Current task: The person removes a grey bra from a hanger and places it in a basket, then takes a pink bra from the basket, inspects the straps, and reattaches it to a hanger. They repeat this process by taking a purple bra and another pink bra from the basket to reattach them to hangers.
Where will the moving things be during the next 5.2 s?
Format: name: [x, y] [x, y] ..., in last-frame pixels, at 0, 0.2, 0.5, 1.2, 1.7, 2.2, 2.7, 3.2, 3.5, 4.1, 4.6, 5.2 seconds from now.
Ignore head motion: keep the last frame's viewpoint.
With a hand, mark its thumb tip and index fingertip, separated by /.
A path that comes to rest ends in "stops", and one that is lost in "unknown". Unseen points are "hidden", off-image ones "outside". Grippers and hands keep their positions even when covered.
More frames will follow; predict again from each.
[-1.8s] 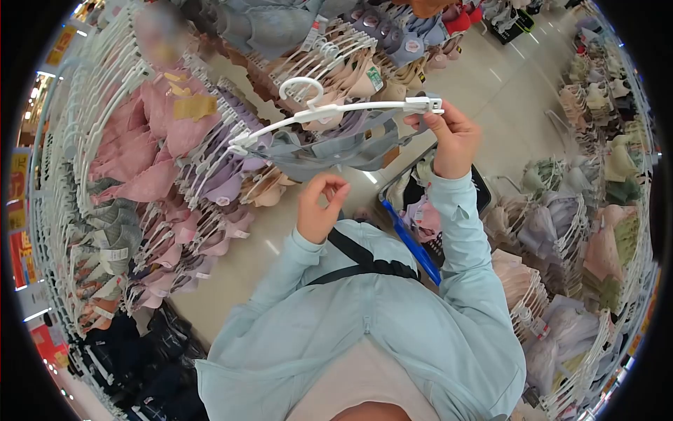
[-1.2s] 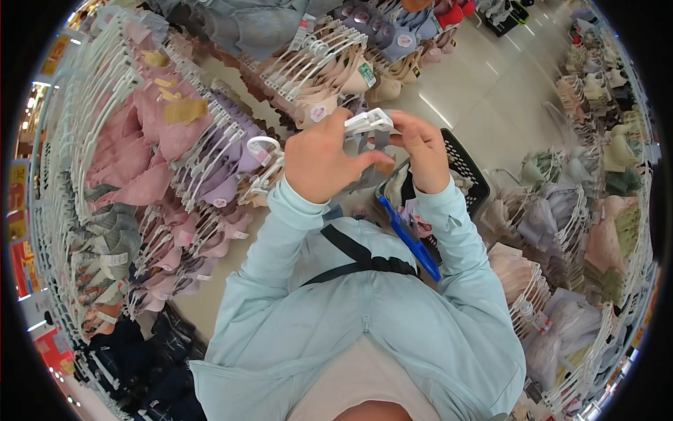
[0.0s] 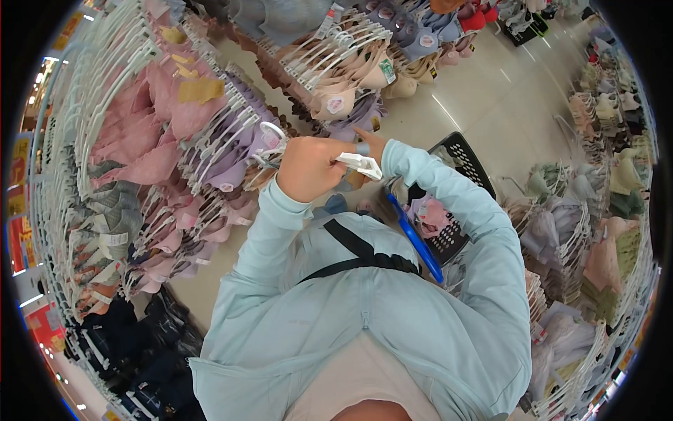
grey bra: [355, 177] [355, 168] [359, 155] [352, 154] [366, 153] [368, 155] [350, 169] [337, 165] [339, 161] [363, 164] [363, 159] [344, 153]
white plastic clip hanger: [347, 161] [334, 154] [311, 141] [309, 134] [315, 140] [326, 150] [318, 138] [337, 113] [343, 107] [346, 145] [344, 133] [301, 100]
left hand: [335, 160]/[353, 149] [329, 155]/[341, 143] [308, 146]/[319, 129] [312, 140]/[313, 127] [317, 144]/[318, 133] [329, 154]/[327, 149] [324, 149]/[321, 143] [332, 124]/[334, 127] [341, 120]/[340, 127] [356, 172]/[334, 158] [358, 142]/[349, 124] [327, 106]/[321, 72]
right hand: [370, 183]/[339, 160] [369, 176]/[352, 160] [384, 160]/[377, 153] [390, 155]/[381, 147] [395, 162]/[390, 157] [389, 164]/[385, 155] [386, 178]/[379, 156] [383, 170]/[371, 142] [384, 169]/[373, 141] [380, 173]/[367, 161] [368, 195]/[352, 187] [384, 177]/[376, 154]

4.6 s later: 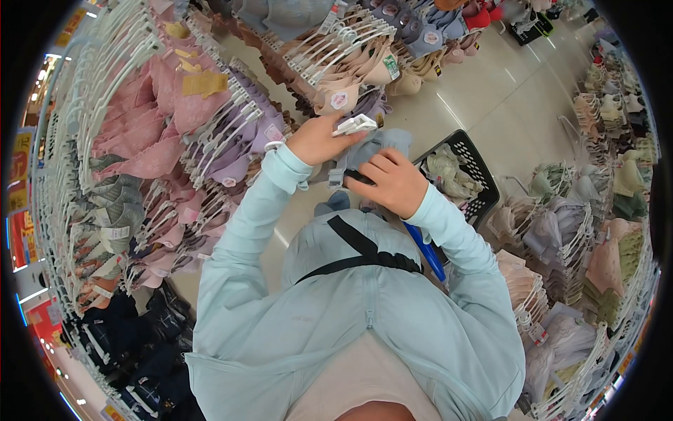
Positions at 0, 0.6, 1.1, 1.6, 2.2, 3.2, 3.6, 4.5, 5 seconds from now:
grey bra: [366, 154] [347, 148] [348, 148] [330, 159] [338, 154] [338, 157] [351, 168] [358, 145] [357, 163]
white plastic clip hanger: [347, 127] [303, 93] [317, 115] [320, 106] [306, 114] [313, 106] [333, 123] [369, 106] [366, 121]
left hand: [360, 136]/[352, 118] [329, 99]/[324, 66] [333, 117]/[335, 98] [331, 120]/[332, 103] [318, 114]/[330, 93] [318, 108]/[327, 93] [344, 121]/[348, 95] [346, 103]/[356, 85] [360, 137]/[371, 118]
right hand: [370, 189]/[354, 181] [386, 173]/[379, 149] [382, 171]/[375, 138] [345, 156]/[346, 113] [352, 141]/[353, 129] [360, 148]/[359, 140] [367, 139]/[366, 133] [385, 131]/[383, 120] [403, 119]/[393, 112]

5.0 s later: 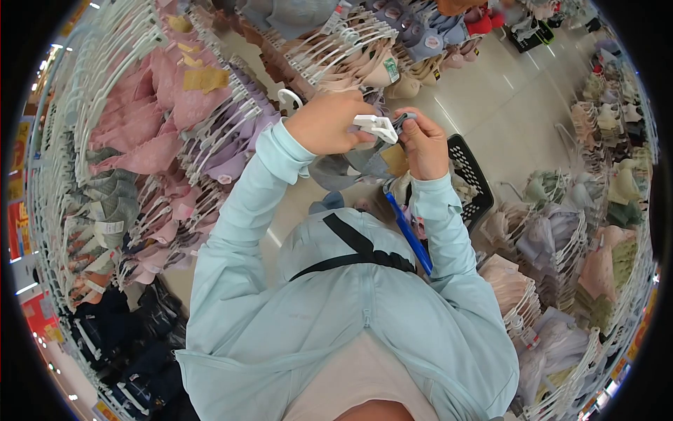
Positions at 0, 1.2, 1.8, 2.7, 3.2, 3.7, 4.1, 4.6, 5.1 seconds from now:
grey bra: [355, 164] [355, 168] [365, 193] [361, 163] [360, 155] [361, 162] [364, 169] [368, 170] [366, 159]
white plastic clip hanger: [366, 123] [360, 119] [372, 127] [369, 119] [361, 114] [359, 132] [364, 141] [378, 141] [373, 114]
left hand: [359, 138]/[371, 120] [352, 122]/[369, 108] [370, 132]/[384, 113] [381, 127]/[389, 103] [360, 119]/[368, 107] [371, 131]/[380, 112] [361, 136]/[381, 120] [366, 131]/[383, 113] [355, 116]/[363, 94]
right hand: [403, 122]/[393, 115] [389, 153]/[396, 143] [398, 143]/[403, 136] [385, 130]/[395, 127] [375, 127]/[377, 117] [384, 131]/[386, 125] [387, 139]/[395, 129] [390, 133]/[383, 119] [415, 133]/[407, 114]

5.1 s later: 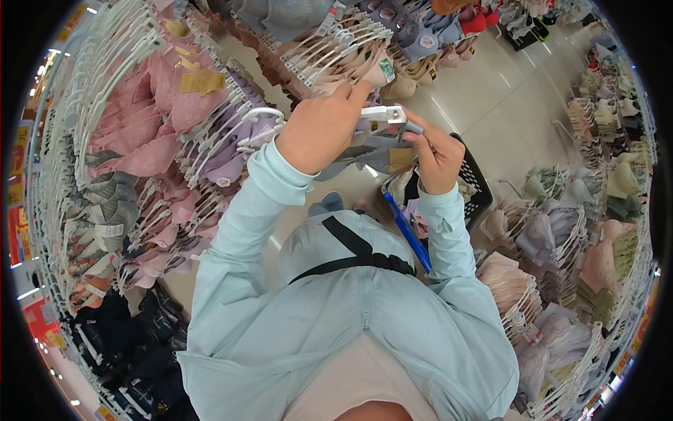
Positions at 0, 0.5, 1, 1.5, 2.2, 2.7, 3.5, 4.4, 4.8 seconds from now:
grey bra: [363, 157] [364, 157] [370, 140] [357, 128] [358, 123] [366, 145] [358, 172] [354, 173] [350, 174]
white plastic clip hanger: [368, 113] [370, 108] [348, 99] [337, 46] [351, 62] [315, 29] [366, 57] [362, 42] [370, 40]
left hand: [350, 115]/[358, 93] [366, 119]/[376, 89] [298, 123]/[300, 108] [254, 78]/[258, 76] [256, 80]/[260, 74] [267, 91]/[270, 84] [353, 140]/[354, 134] [340, 113]/[334, 109] [340, 110]/[337, 109]
right hand: [410, 130]/[402, 111] [406, 118]/[404, 105] [452, 111]/[447, 101] [452, 101]/[444, 88] [472, 94]/[456, 81] [469, 101]/[447, 85] [372, 134]/[355, 125] [372, 134]/[357, 113] [370, 137]/[361, 127]

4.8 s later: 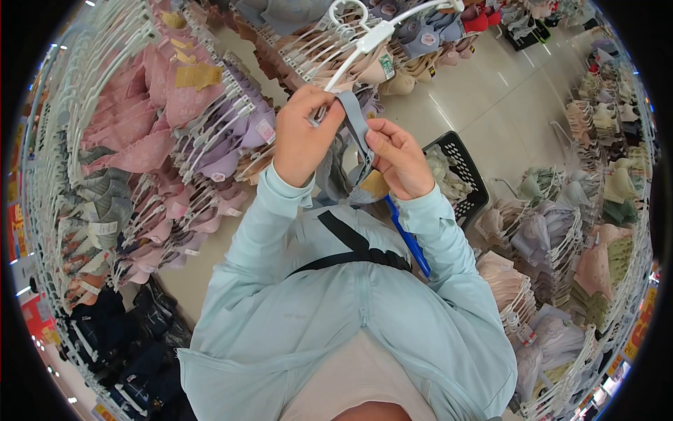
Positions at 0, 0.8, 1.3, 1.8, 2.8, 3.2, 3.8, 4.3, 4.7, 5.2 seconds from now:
grey bra: [349, 174] [344, 164] [345, 162] [354, 162] [360, 166] [357, 177] [351, 139] [352, 136] [346, 138] [344, 151]
white plastic clip hanger: [374, 37] [379, 21] [371, 17] [332, 19] [385, 51] [394, 56] [356, 77] [337, 92] [322, 104] [320, 127]
left hand: [341, 108]/[337, 107] [339, 103]/[337, 93] [331, 105]/[327, 93] [330, 116]/[326, 106] [353, 137]/[354, 125] [338, 130]/[340, 121] [274, 130]/[281, 113] [261, 139]/[267, 123] [254, 145]/[262, 135] [267, 158]/[263, 150]
right hand: [370, 136]/[361, 125] [368, 138]/[355, 133] [366, 142]/[357, 128] [378, 137]/[384, 119] [376, 138]/[379, 126] [359, 138]/[359, 106] [444, 103]/[436, 98] [443, 107]/[438, 91] [436, 108]/[433, 91] [394, 129]/[393, 118]

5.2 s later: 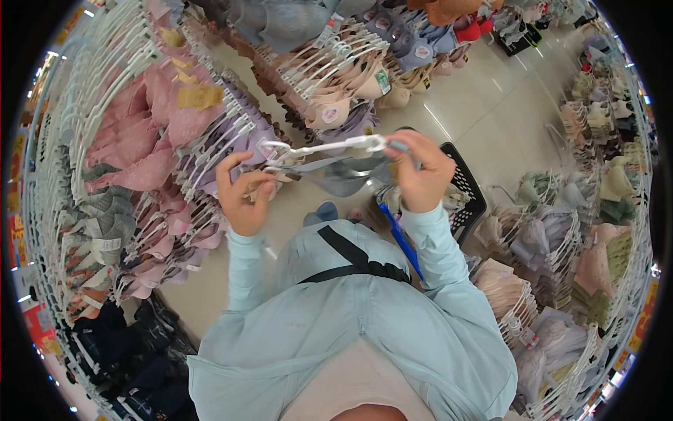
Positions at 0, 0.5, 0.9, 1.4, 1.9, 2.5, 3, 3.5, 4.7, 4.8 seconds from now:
grey bra: [345, 172] [338, 205] [327, 211] [307, 218] [306, 232] [312, 220] [286, 202] [275, 215] [279, 219] [278, 221]
white plastic clip hanger: [321, 148] [325, 178] [307, 180] [286, 204] [283, 215] [278, 205] [233, 178] [231, 170] [262, 169] [262, 170]
left hand: [271, 180]/[267, 171] [328, 181]/[328, 167] [316, 180]/[310, 169] [302, 196]/[294, 187] [295, 206]/[288, 201] [301, 208]/[279, 189] [242, 184]/[242, 165] [215, 165]/[240, 152] [250, 160]/[262, 155] [250, 162]/[262, 157]
right hand: [392, 148]/[391, 138] [353, 180]/[348, 170] [335, 188]/[329, 161] [311, 201]/[293, 172] [301, 212]/[295, 200] [307, 205]/[303, 196] [295, 172]/[293, 165] [279, 176]/[281, 167] [290, 183]/[297, 173] [289, 184]/[295, 173]

